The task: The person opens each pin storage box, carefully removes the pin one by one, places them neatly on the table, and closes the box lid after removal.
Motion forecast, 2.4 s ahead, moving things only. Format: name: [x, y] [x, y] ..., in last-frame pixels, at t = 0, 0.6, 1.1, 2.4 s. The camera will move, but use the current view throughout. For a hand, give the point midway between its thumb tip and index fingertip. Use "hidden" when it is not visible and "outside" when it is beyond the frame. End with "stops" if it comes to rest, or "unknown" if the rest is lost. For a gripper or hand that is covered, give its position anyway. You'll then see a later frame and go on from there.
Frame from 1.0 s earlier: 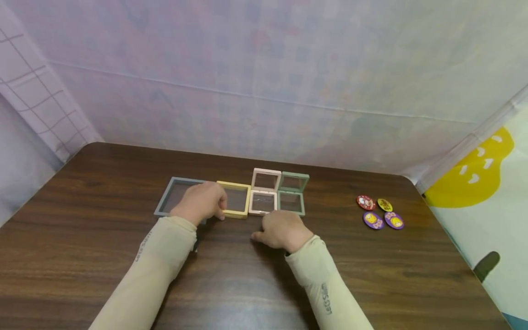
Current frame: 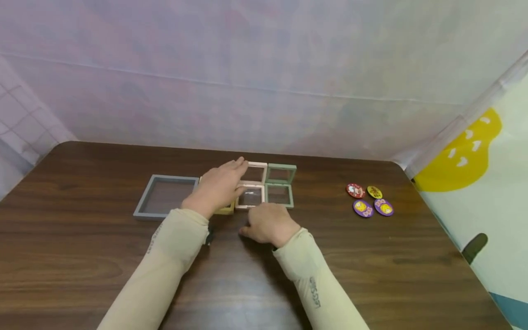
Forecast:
left hand: [246, 175] [245, 178] [242, 197] [239, 204]
right hand: [247, 233] [246, 233] [247, 237] [259, 224]

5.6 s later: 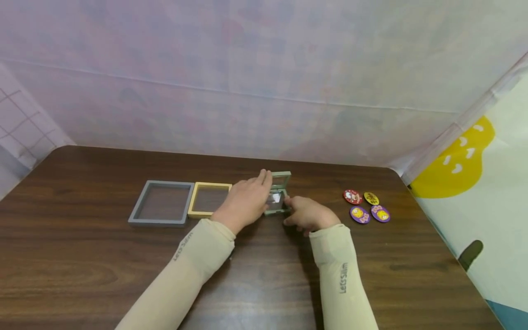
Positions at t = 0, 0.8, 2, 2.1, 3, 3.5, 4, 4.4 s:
left hand: [269, 189] [269, 192] [266, 194] [264, 197] [262, 203] stops
right hand: [280, 214] [282, 215] [279, 214] [280, 218] [282, 215] [291, 199] [277, 206] [276, 208]

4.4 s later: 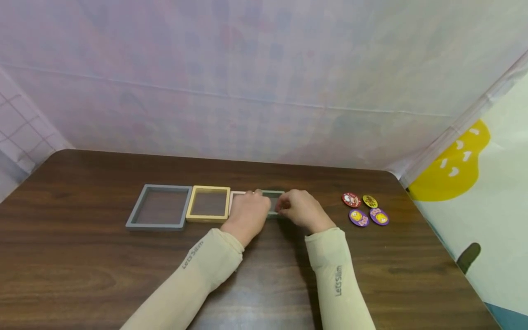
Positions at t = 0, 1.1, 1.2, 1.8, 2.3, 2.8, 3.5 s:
large grey-blue frame box: [160, 206] [160, 206] [160, 206] [160, 206] [167, 194] [172, 181] [171, 182]
yellow frame box: [209, 204] [209, 204] [209, 204] [209, 205] [213, 191] [215, 180] [215, 180]
small pale pink frame box: [243, 204] [243, 204] [243, 204] [243, 206] [245, 196] [246, 180] hidden
small green frame box: [272, 203] [273, 205] [273, 205] [274, 204] [273, 194] [272, 181] hidden
left hand: [261, 208] [262, 220] [262, 221] [209, 205] [215, 201] [207, 187] [209, 187]
right hand: [275, 211] [274, 213] [274, 213] [249, 211] [248, 201] [248, 185] unknown

